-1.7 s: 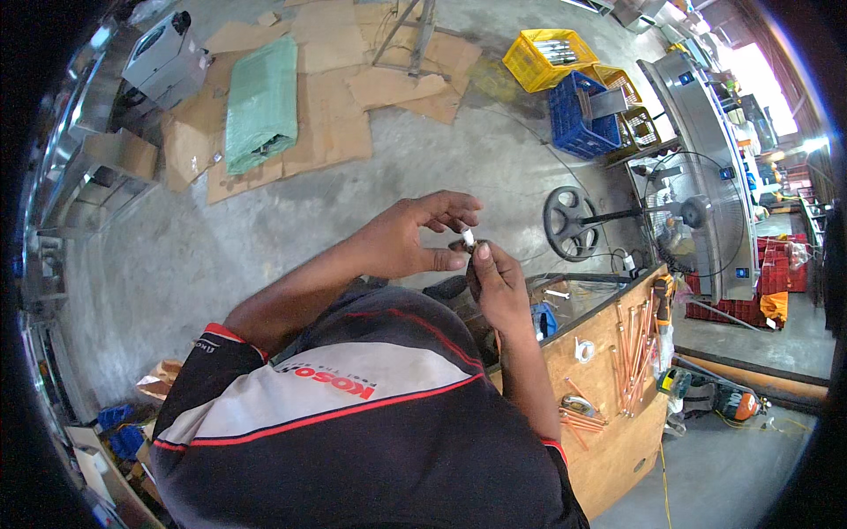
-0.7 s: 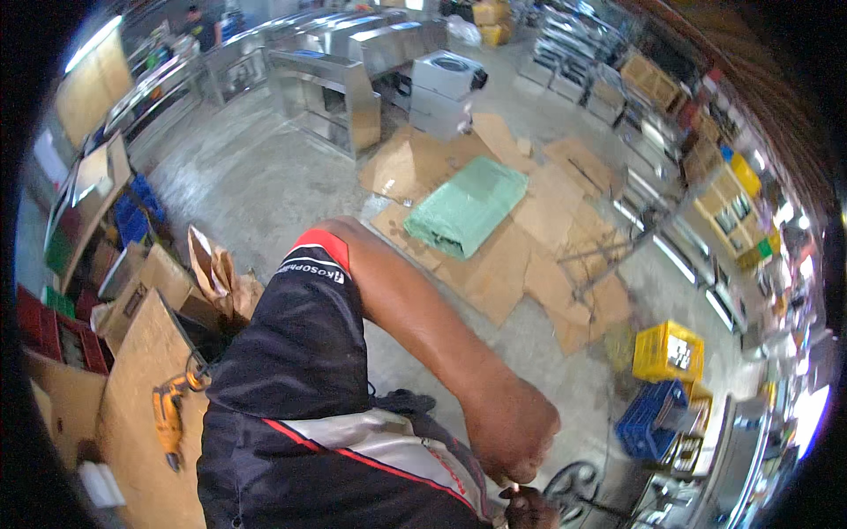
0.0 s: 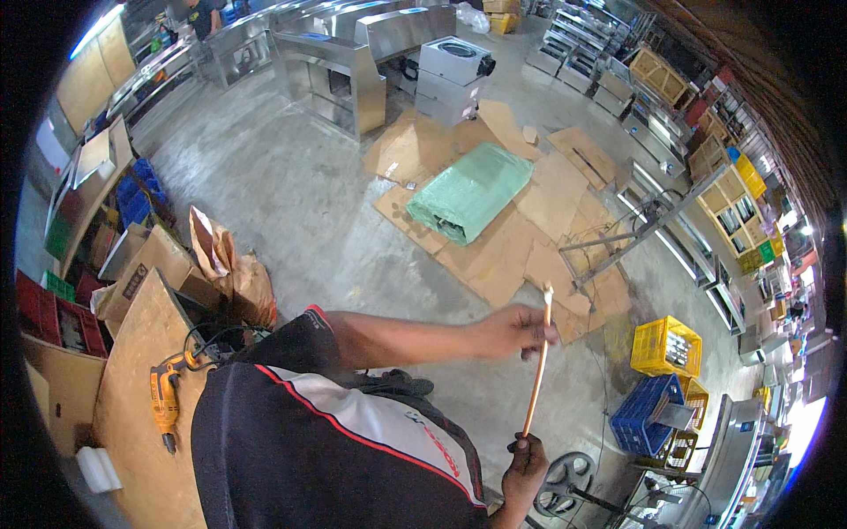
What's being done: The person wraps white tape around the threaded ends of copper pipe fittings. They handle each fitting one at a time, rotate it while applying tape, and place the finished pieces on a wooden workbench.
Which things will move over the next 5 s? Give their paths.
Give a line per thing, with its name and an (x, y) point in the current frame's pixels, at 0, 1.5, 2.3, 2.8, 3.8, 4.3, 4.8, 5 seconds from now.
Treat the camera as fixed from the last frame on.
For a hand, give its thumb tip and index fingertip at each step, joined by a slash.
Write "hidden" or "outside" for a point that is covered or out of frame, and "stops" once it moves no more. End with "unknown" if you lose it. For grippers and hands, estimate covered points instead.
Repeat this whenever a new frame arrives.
copper pipe with brass fittings: (539, 370) (489, 391) (546, 447) (548, 405) (516, 408) (542, 421) (543, 444) (557, 449)
roll of white thread tape: hidden outside (561, 458) (562, 438) (540, 454) (532, 452) (576, 449) (572, 447)
left hand: (553, 334)/(548, 346) (490, 395)/(491, 391) (539, 475)/(562, 454) (559, 432)/(554, 425) (565, 432)/(552, 428) (545, 447)/(541, 434) (547, 444)/(556, 434) (551, 449)/(568, 433)
right hand: (525, 439)/(519, 438) outside (559, 465)/(572, 458) (548, 446)/(583, 430) (526, 470)/(561, 438) (533, 451)/(529, 442) (569, 448)/(575, 441) (564, 448)/(572, 440)

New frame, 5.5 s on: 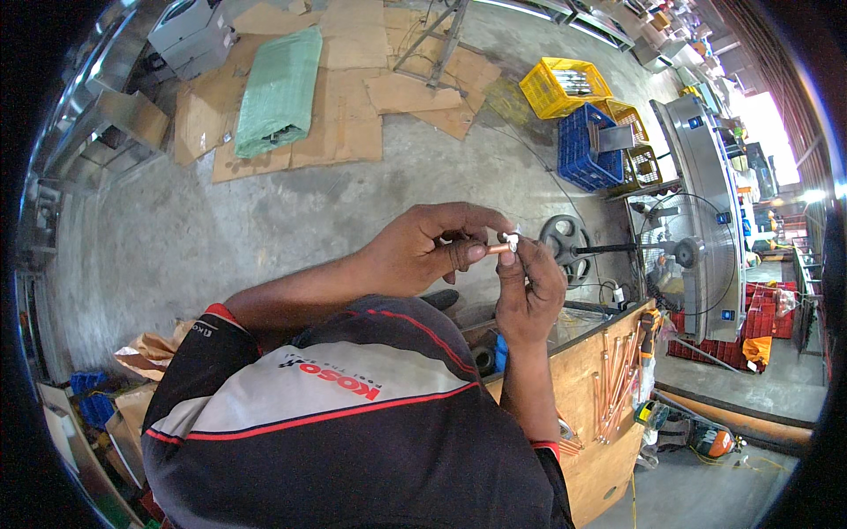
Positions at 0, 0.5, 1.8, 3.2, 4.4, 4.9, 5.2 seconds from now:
copper pipe with brass fittings: (492, 250) (495, 259) (412, 247) (373, 211) (376, 218) (372, 228) (367, 209)
roll of white thread tape: (520, 246) (526, 248) (519, 277) (511, 256) (493, 267) (489, 242) (470, 265)
left hand: (484, 259)/(503, 219) (493, 266)/(513, 244) (487, 268)/(484, 253) (476, 258)/(467, 247) (473, 249)/(475, 240) (469, 269)/(473, 257) (462, 242)/(462, 231)
right hand: (500, 253)/(505, 239) (506, 260)/(511, 245) (494, 263)/(497, 251) (501, 266)/(522, 225) (483, 286)/(523, 219) (503, 246)/(520, 204) (492, 285)/(512, 225)

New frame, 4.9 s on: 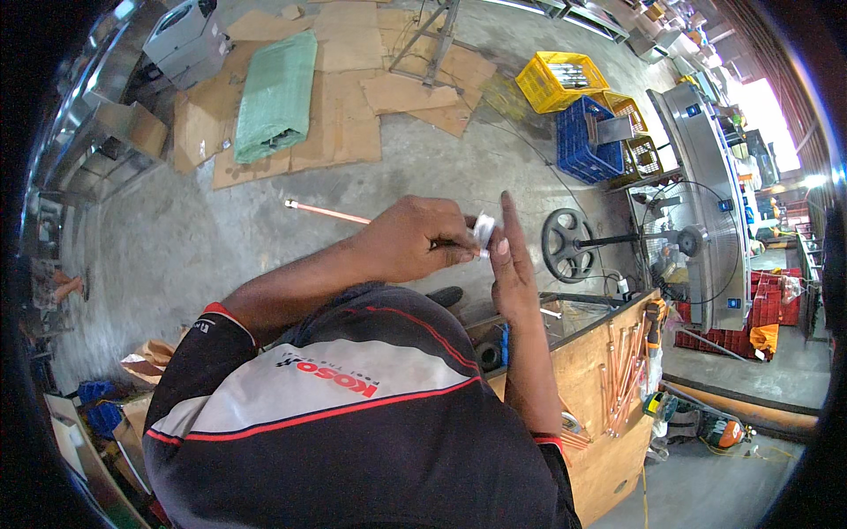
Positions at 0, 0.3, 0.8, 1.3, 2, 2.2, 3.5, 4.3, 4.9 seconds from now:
copper pipe with brass fittings: (367, 222) (362, 205) (366, 228) (355, 209) (353, 216) (358, 217) (343, 220) (364, 244) (311, 262)
roll of white thread tape: (484, 231) (465, 255) (489, 230) (473, 258) (460, 259) (476, 261) (470, 238) (460, 243) (409, 256)
left hand: (465, 259)/(469, 246) (458, 232)/(458, 222) (467, 264)/(439, 242) (455, 240)/(435, 225) (456, 241)/(432, 229) (455, 243)/(438, 231) (439, 251)/(450, 213) (454, 238)/(452, 233) (370, 221)/(369, 220)
right hand: (498, 233)/(514, 193) (487, 272)/(507, 213) (531, 227)/(526, 186) (523, 261)/(522, 203) (488, 262)/(491, 217) (519, 257)/(511, 210) (466, 250)/(500, 200) (451, 233)/(450, 217) (400, 249)/(403, 253)

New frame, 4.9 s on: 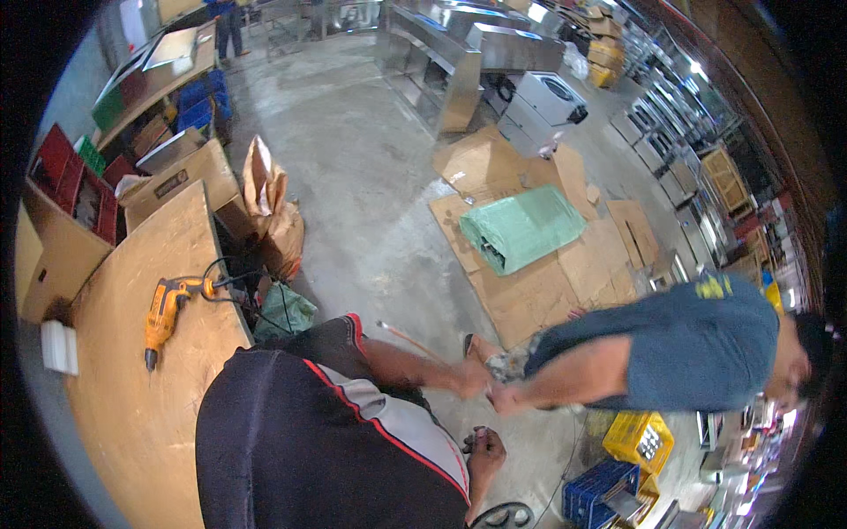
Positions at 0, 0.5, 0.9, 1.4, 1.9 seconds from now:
copper pipe with brass fittings: (426, 349) (491, 373) (512, 408) (522, 421) (513, 428)
roll of white thread tape: (478, 438) (487, 421) (485, 434) (483, 452) (483, 452)
left hand: (481, 389)/(480, 386) (528, 370)/(527, 360) (547, 381)/(550, 373) (500, 450)/(516, 442) (533, 403)/(529, 401)
right hand: (481, 430)/(476, 431) (495, 412)/(491, 407) (496, 414)/(488, 417) (503, 450)/(492, 449) (504, 446)/(484, 449)

